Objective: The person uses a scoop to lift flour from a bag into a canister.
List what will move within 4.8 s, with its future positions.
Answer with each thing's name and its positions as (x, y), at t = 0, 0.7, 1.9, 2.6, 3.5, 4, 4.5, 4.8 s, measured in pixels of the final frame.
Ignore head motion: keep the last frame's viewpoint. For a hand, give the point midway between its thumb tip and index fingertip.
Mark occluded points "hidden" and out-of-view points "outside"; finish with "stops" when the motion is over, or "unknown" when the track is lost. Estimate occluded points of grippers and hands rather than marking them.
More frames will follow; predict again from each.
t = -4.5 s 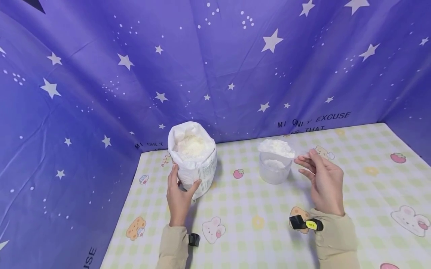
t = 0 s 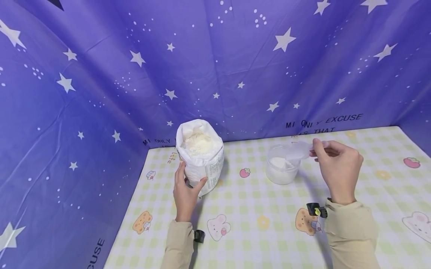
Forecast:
translucent plastic scoop: (299, 151) (283, 142) (249, 138) (232, 136) (216, 142) (210, 144) (204, 147) (202, 147)
right hand: (321, 142) (304, 136) (265, 132) (249, 129) (230, 135) (222, 139) (213, 143) (211, 145)

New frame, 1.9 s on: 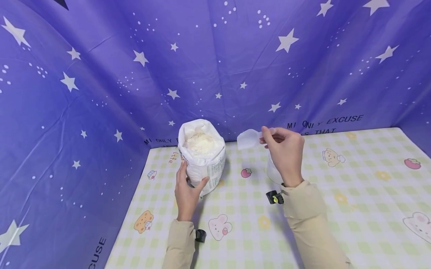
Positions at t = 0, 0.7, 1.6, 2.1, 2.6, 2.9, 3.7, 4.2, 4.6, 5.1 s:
translucent plastic scoop: (252, 138) (235, 136) (219, 142) (212, 144) (207, 147) (204, 147) (206, 149) (208, 147) stops
right hand: (268, 132) (251, 129) (233, 135) (224, 139) (216, 143) (213, 145) (220, 142) (229, 142) (232, 141) (234, 142)

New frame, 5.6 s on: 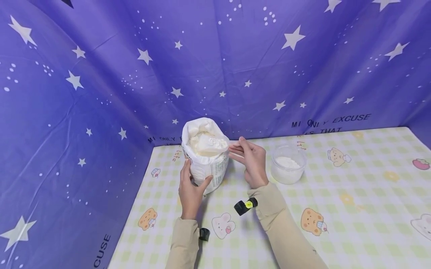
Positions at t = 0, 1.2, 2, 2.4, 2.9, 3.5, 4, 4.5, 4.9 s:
translucent plastic scoop: (218, 143) (235, 143) (249, 145) (255, 147) (265, 147) (276, 150) (284, 151) (293, 152) (299, 153)
right hand: (243, 140) (263, 141) (278, 145) (286, 147) (298, 148) (310, 150) (320, 153) (330, 154) (336, 154)

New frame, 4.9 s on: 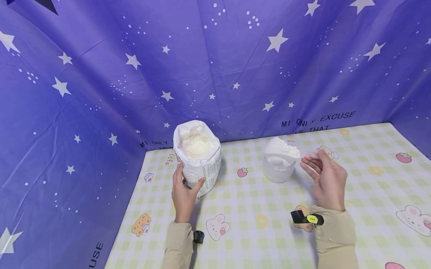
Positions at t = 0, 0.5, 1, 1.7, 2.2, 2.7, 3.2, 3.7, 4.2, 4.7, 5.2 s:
translucent plastic scoop: (287, 151) (292, 152) (296, 154) (298, 154) (298, 154) (299, 154) (298, 152) (297, 152) (294, 152) (295, 148) (292, 140)
right hand: (321, 151) (326, 152) (329, 152) (330, 149) (328, 148) (327, 147) (323, 145) (321, 143) (316, 141) (317, 139) (316, 133)

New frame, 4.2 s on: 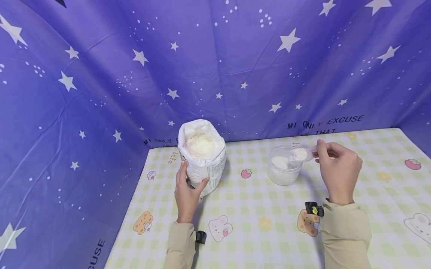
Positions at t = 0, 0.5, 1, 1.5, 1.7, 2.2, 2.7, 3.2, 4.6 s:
translucent plastic scoop: (302, 155) (303, 151) (300, 143) (287, 137) (279, 134) (257, 132) (232, 133) (216, 139) (207, 145)
right hand: (325, 144) (327, 142) (327, 136) (313, 128) (305, 123) (276, 121) (247, 123) (229, 131) (214, 145)

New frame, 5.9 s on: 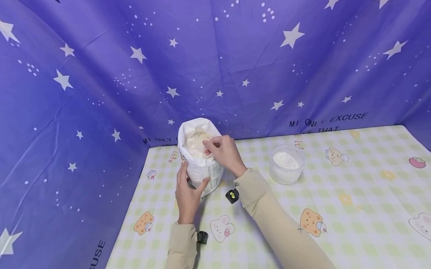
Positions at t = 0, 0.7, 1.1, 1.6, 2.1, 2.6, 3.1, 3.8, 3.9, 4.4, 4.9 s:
translucent plastic scoop: (203, 149) (209, 149) (210, 149) (211, 147) (213, 146) (217, 145) (224, 144) (238, 144) (240, 144) (252, 145) (265, 146)
right hand: (210, 147) (222, 141) (228, 138) (233, 138) (236, 138) (243, 138) (250, 138) (266, 141) (270, 141) (284, 144) (298, 145)

